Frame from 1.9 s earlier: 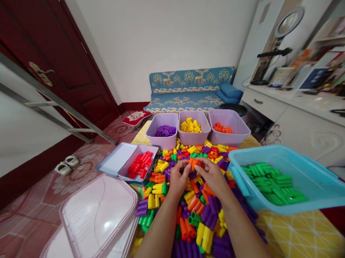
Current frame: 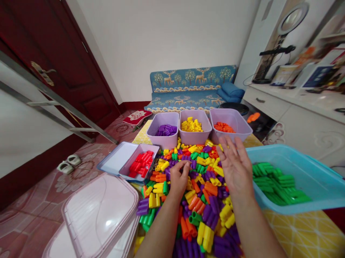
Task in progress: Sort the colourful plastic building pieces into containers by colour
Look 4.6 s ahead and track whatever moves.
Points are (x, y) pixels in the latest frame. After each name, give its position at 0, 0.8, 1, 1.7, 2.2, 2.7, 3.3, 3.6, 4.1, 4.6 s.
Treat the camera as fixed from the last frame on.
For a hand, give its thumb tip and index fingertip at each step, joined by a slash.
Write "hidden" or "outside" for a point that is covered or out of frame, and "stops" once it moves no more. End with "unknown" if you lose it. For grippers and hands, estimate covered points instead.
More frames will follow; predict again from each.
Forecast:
yellow building piece: hidden hidden hidden (196, 169) (203, 160) (200, 162) (200, 162) (200, 162) hidden hidden
green building piece: hidden hidden hidden hidden (196, 161) (206, 166) (247, 148) hidden hidden hidden
green building piece: hidden hidden hidden hidden (193, 161) (188, 160) (190, 161) (190, 161) (195, 163) (264, 155)
left hand: (188, 163)/(192, 164) (192, 171)/(196, 163) (188, 165)/(184, 156) (188, 165)/(188, 155) (194, 167)/(193, 160) (187, 163)/(188, 160) (189, 164)/(188, 161) (188, 163)/(188, 159) (193, 166)/(195, 162) (189, 165)/(192, 163)
right hand: (230, 150)/(235, 137) (203, 164)/(201, 158) (203, 170)/(201, 163) (195, 175)/(193, 163) (196, 164)/(198, 158) (206, 168)/(202, 156) (244, 152)/(244, 145) (260, 157)/(244, 146) (197, 165)/(196, 161) (265, 158)/(253, 149)

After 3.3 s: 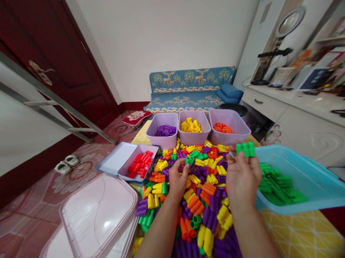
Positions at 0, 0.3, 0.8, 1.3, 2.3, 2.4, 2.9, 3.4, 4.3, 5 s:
green building piece: (189, 161) (189, 162) (194, 164) (262, 155) hidden hidden hidden hidden hidden hidden
yellow building piece: hidden hidden hidden hidden (199, 163) (199, 163) (197, 166) (197, 166) (199, 165) (194, 170)
left hand: (189, 165)/(187, 161) (187, 164)/(187, 160) (192, 166)/(194, 163) (189, 165)/(191, 164) (189, 174)/(189, 157) (189, 175)/(192, 158) (190, 168)/(194, 162) (186, 163)/(190, 160) (194, 167)/(194, 161) (187, 164)/(187, 162)
right hand: (243, 153)/(243, 145) (259, 158)/(242, 147) (196, 165)/(195, 161) (264, 159)/(251, 149) (201, 172)/(197, 157) (201, 173)/(195, 157) (197, 166)/(194, 159) (198, 164)/(197, 160) (197, 168)/(196, 168) (196, 169)/(193, 159)

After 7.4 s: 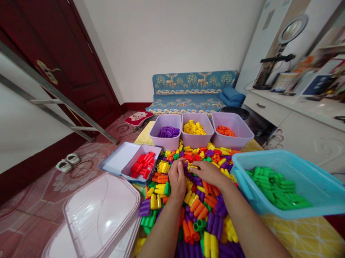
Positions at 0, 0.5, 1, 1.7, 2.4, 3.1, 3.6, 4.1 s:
purple building piece: hidden hidden hidden (196, 164) (199, 167) (198, 168) (185, 149) hidden
purple building piece: hidden hidden hidden (190, 164) (186, 164) (182, 163) (179, 161) (188, 164)
left hand: (180, 162)/(186, 160) (180, 163)/(187, 160) (193, 175)/(194, 162) (193, 169)/(194, 161) (191, 166)/(190, 161) (182, 164)/(184, 161) (182, 162)/(182, 160) (190, 164)/(193, 167)
right hand: (191, 168)/(192, 172) (194, 182)/(189, 168) (206, 173)/(200, 160) (198, 168)/(196, 157) (196, 171)/(195, 163) (199, 168)/(197, 161) (188, 150)/(184, 145) (192, 166)/(189, 160)

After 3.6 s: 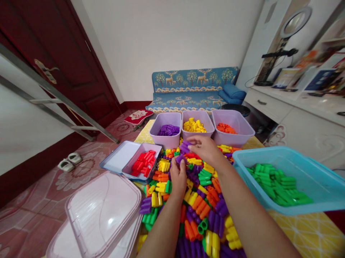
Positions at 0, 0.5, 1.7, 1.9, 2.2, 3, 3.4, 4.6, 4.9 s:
purple building piece: (180, 159) (189, 162) hidden hidden hidden hidden hidden hidden hidden
purple building piece: hidden hidden hidden hidden (196, 164) (187, 160) (189, 160) (190, 163) (190, 164)
left hand: (183, 160)/(183, 158) (190, 162)/(193, 165) (186, 163)/(188, 162) (190, 167)/(190, 166) (196, 168)/(196, 159) (188, 162)/(191, 162) (191, 163)/(192, 162) (191, 168)/(194, 163) (190, 168)/(193, 163)
right hand: (188, 148)/(184, 143) (192, 164)/(189, 158) (204, 176)/(200, 163) (200, 186)/(196, 165) (199, 171)/(196, 156) (199, 163)/(200, 160) (198, 166)/(199, 164) (198, 167)/(197, 156) (198, 165)/(196, 158)

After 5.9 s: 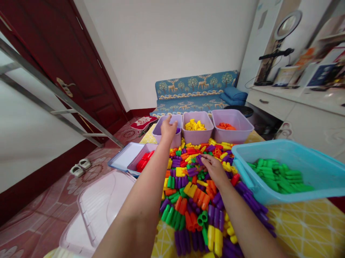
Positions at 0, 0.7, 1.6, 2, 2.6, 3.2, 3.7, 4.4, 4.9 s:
pile of mixed building pieces: (200, 194) (200, 194) (200, 194) (200, 194) (200, 193) (197, 189) (197, 191) (194, 188) (196, 179)
left hand: (176, 121)/(173, 117) (190, 160)/(188, 153) (189, 161)/(189, 157) (188, 161)/(188, 156) (189, 157)/(190, 159) (190, 155)/(188, 151) (187, 155)/(188, 153) (179, 153)/(185, 151) (174, 152)/(183, 150)
right hand: (201, 158)/(198, 156) (201, 158)/(198, 156) (181, 134)/(179, 124) (212, 180)/(209, 168) (216, 195)/(222, 176) (199, 163)/(200, 147) (252, 241)/(255, 214) (188, 184)/(189, 160) (211, 220)/(192, 204)

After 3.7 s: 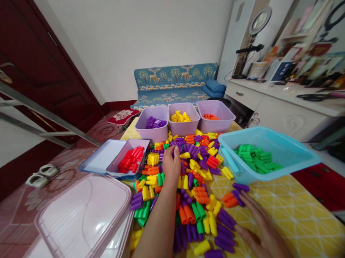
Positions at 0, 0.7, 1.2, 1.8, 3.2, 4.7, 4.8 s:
purple building piece: hidden hidden hidden hidden (182, 151) (165, 138) (158, 131)
pile of mixed building pieces: (189, 183) (186, 182) (187, 172) (184, 167) (186, 170) stops
left hand: (176, 148)/(177, 146) (167, 146)/(173, 144) (162, 146)/(171, 143) (174, 149)/(168, 140) (191, 152)/(186, 144) (168, 139)/(168, 138) (161, 131)/(162, 132)
right hand: (240, 220)/(242, 195) (180, 179)/(179, 153) (204, 209)/(184, 198) (179, 159)/(177, 141) (195, 141)/(185, 141) (189, 143)/(182, 145) (189, 143)/(182, 145)

